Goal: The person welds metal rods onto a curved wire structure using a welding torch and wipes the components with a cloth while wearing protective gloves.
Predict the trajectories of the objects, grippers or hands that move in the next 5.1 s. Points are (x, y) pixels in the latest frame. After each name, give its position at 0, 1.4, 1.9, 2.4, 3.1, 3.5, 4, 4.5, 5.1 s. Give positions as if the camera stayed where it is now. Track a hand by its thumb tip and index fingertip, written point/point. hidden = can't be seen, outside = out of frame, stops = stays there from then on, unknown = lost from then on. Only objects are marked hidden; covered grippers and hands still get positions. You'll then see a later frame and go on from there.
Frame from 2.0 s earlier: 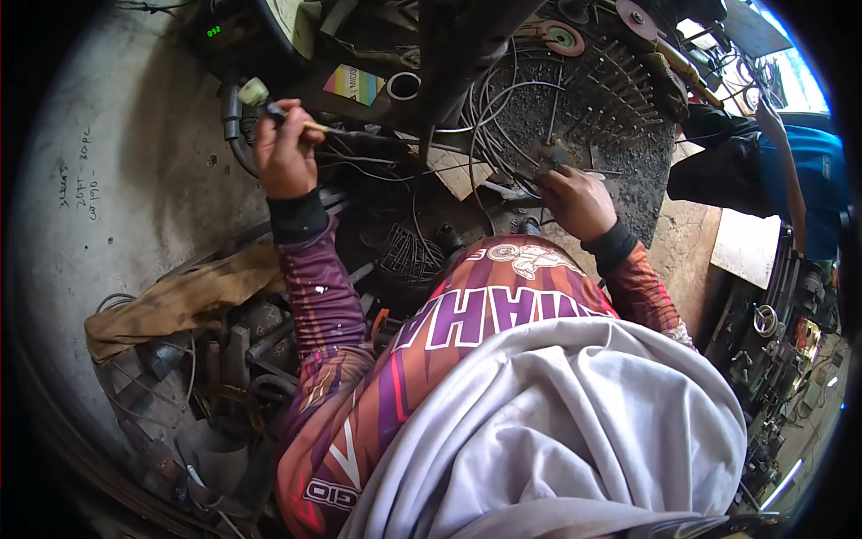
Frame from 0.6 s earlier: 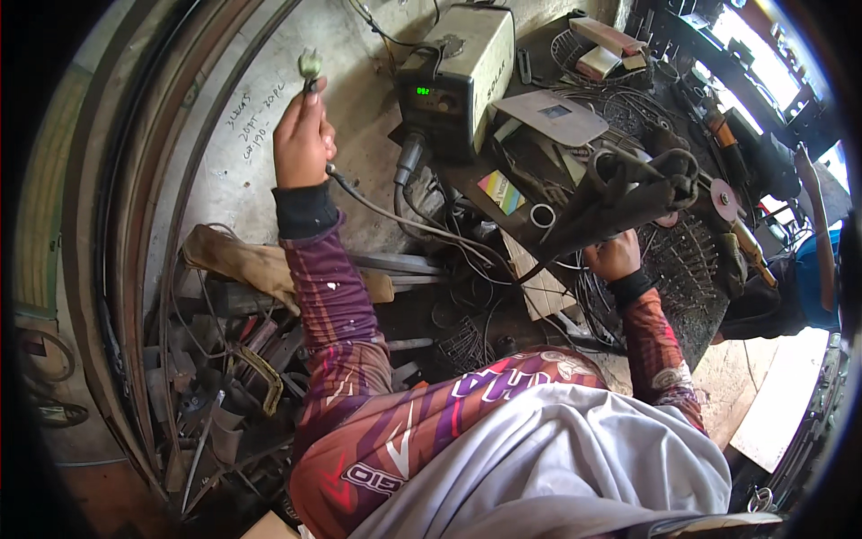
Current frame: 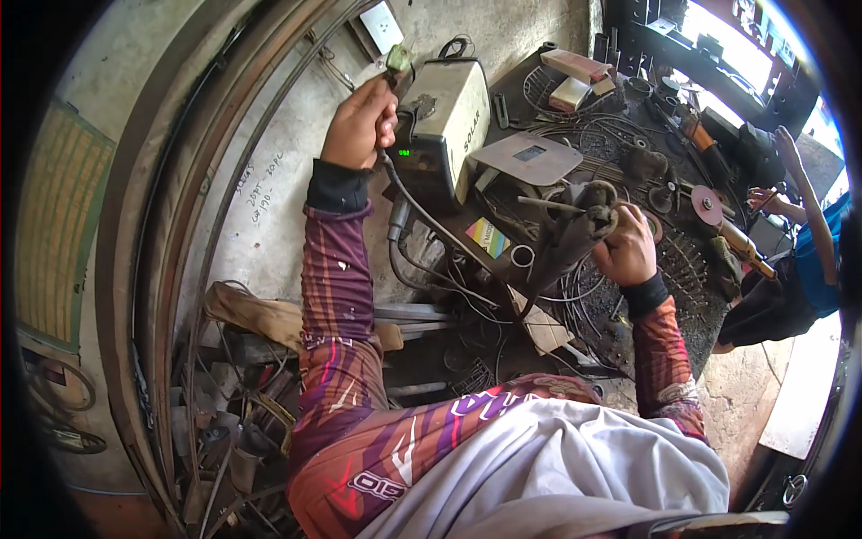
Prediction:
power plug with black cord: (399, 61) outside (396, 29) (389, 34) (382, 33) (378, 32) (391, 31) (379, 36) (391, 34)
left hand: (379, 82)/(398, 75) (311, 270)/(269, 254) (214, 238)/(184, 207) (207, 245)/(182, 207) (214, 242)/(190, 204) (216, 233)/(191, 198) (218, 240)/(193, 202) (219, 254)/(194, 210) (194, 235)/(172, 198)
right hand: (598, 238)/(606, 238) outside/(427, 10) (388, 33)/(400, 31) (380, 33)/(394, 34) (378, 28)/(404, 20) (435, 17)/(442, 11) (389, 33)/(406, 22) (379, 36)/(390, 32) (479, 17)/(486, 6)

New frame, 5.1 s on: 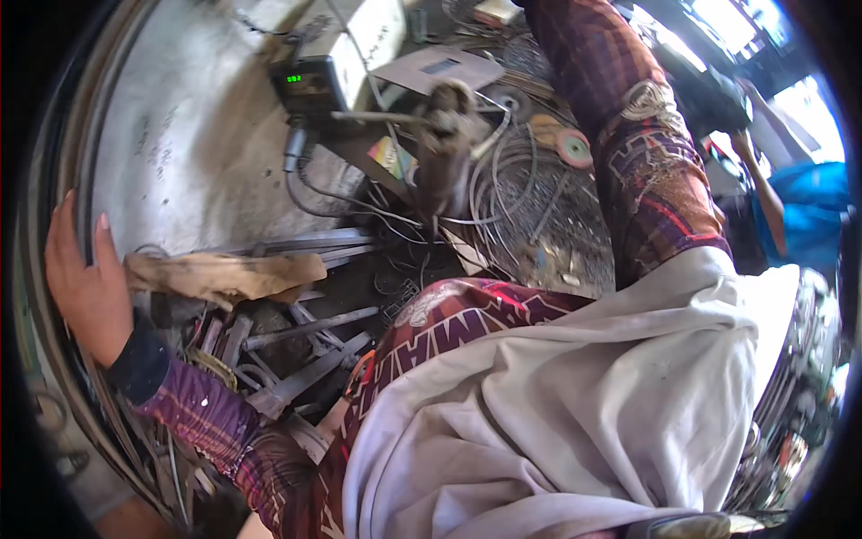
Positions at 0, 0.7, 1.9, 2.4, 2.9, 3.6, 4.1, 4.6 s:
dark brown glove with yellow cuff: hidden (680, 236) (594, 331) (627, 320) (627, 326) (688, 317) (708, 317) (672, 330)
gray knit glove with yellow cuff: hidden hidden (562, 318) (583, 313) (555, 314) (657, 304) (655, 265) (664, 277)
left hand: (90, 218)/(68, 192) (413, 309)/(417, 299) (591, 379)/(571, 315) (591, 334)/(597, 304) (572, 310)/(583, 290) (680, 304)/(688, 278) (667, 281)/(679, 257) (682, 319)/(685, 313)
right hand: outside (710, 221)/(711, 191) (619, 339)/(606, 316) (639, 331)/(637, 307) (658, 335)/(649, 316) (717, 309)/(714, 287) (737, 315)/(729, 295) (724, 314)/(707, 317)

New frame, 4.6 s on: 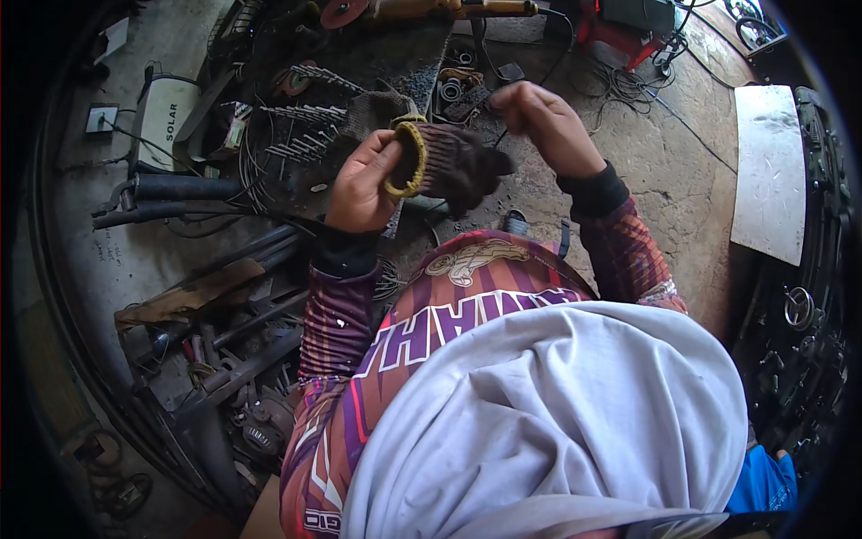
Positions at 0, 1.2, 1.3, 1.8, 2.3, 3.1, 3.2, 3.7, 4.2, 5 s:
dark brown glove with yellow cuff: (447, 164) (431, 175) (459, 182) (515, 189) (516, 176) (489, 147) (500, 130) (518, 122) (533, 132) (552, 145)
left hand: (398, 145)/(414, 135) (408, 165)/(418, 154) (440, 176)/(445, 166) (456, 189)/(452, 166) (474, 177)/(474, 148) (531, 170)/(533, 178) (533, 182)/(529, 183) (561, 197)/(544, 191) (557, 207)/(550, 194) (564, 223)/(559, 210)
right hand: (516, 93)/(495, 117) (478, 162)/(468, 165) (458, 183)/(456, 160) (556, 161)/(543, 162) (555, 145)/(539, 140) (515, 188)/(511, 186) (528, 165)/(519, 166) (545, 124)/(526, 101) (548, 112)/(513, 89) (519, 140)/(500, 117)

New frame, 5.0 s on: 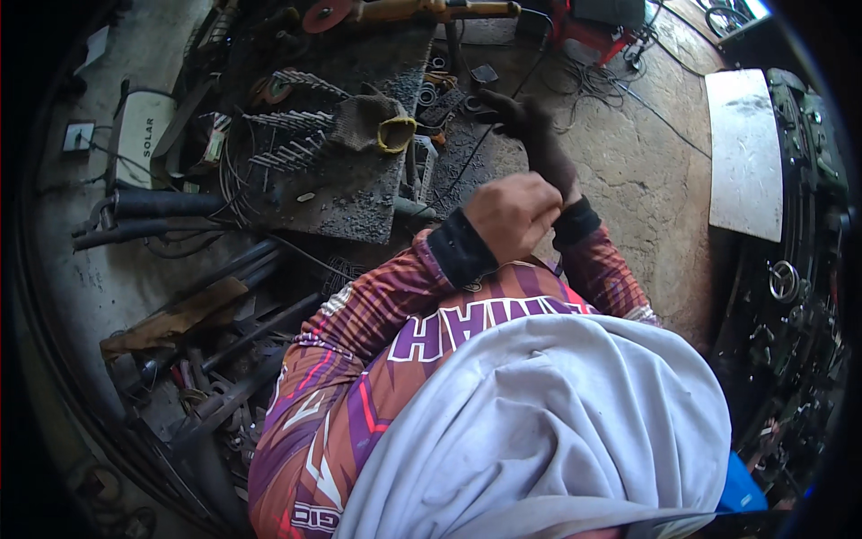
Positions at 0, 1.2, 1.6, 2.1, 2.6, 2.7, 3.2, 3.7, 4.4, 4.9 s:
gray knit glove with yellow cuff: (370, 124) (370, 124) (370, 124) (370, 124) (370, 124) (370, 124) (383, 121) (377, 119) (447, 147) (503, 135)
left hand: (557, 216)/(552, 204) (505, 193)/(503, 183) (507, 196)/(500, 187) (520, 196)/(514, 191) (507, 210)/(500, 196) (508, 212)/(501, 199) (399, 132)/(380, 110) (389, 141)/(374, 127) (443, 163)/(437, 161) (419, 150)/(421, 146)
right hand: (507, 139)/(486, 118) (439, 197)/(428, 177) (444, 192)/(448, 185) (437, 182)/(439, 180) (456, 167)/(469, 170) (458, 178)/(469, 177) (462, 192)/(467, 195) (445, 185)/(447, 187) (453, 154)/(440, 155) (512, 138)/(493, 132)

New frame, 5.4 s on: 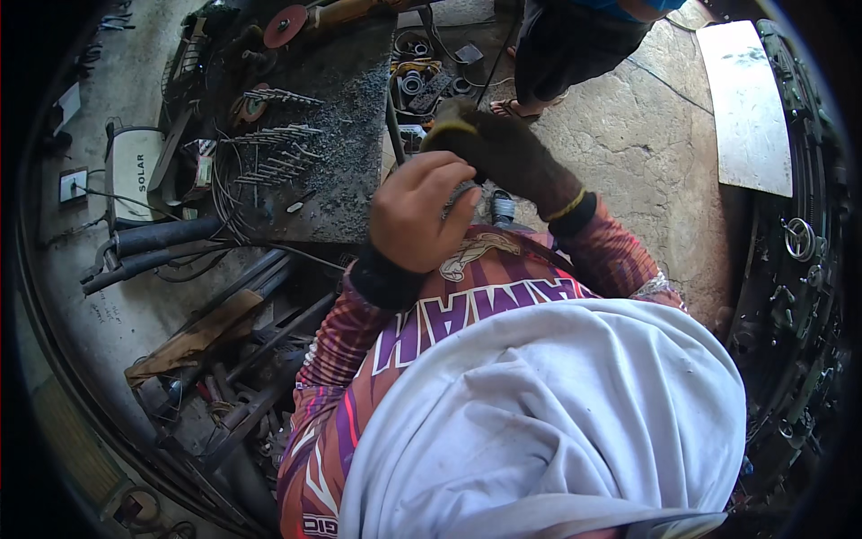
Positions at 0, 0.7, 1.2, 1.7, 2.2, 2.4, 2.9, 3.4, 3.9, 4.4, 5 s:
gray knit glove with yellow cuff: (453, 128) (400, 121) (373, 136) (384, 116) hidden hidden hidden hidden hidden hidden hidden
left hand: (457, 180)/(455, 163) (377, 120)/(405, 90) (355, 96)/(419, 78) (343, 81)/(363, 41) (438, 114)/(459, 91) (445, 113)/(460, 93) (466, 173)/(466, 167) (472, 224)/(471, 214) (461, 218)/(461, 208) (459, 207)/(462, 205) (459, 245)/(464, 245)
right hand: (455, 148)/(442, 129) (415, 207)/(409, 186) (405, 222)/(394, 203) (419, 208)/(438, 201) (432, 179)/(419, 163) (447, 166)/(431, 157) (497, 199)/(476, 204) (515, 259)/(493, 263) (489, 262)/(482, 270) (492, 258)/(476, 261) (499, 290)/(489, 290)

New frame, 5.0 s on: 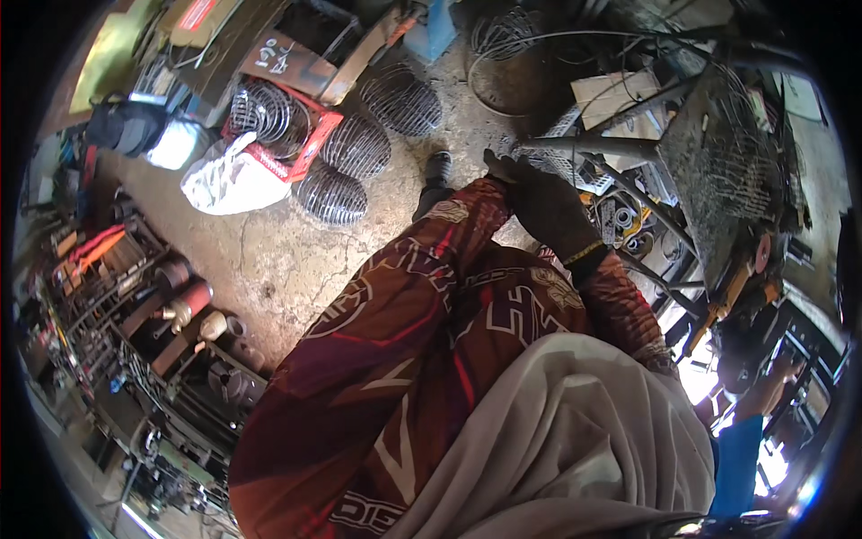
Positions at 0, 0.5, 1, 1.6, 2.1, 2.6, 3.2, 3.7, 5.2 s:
curved metal rod frame: hidden hidden hidden hidden hidden outside (650, 130) (651, 204) (679, 242)
left hand: (538, 166)/(523, 164) (466, 161)/(453, 169) (468, 57)/(464, 60) (489, 43)/(486, 48) (531, 29)/(530, 25) outside (684, 119)/(686, 102) (685, 249)/(709, 207) (715, 126)/(704, 145)
right hand: (512, 188)/(510, 174) (645, 137)/(659, 120) (657, 147)/(675, 145) (633, 155)/(651, 155) (643, 140)/(662, 137) (672, 121)/(696, 115) (688, 198)/(688, 175) (666, 263)/(644, 239) (700, 304)/(697, 268)

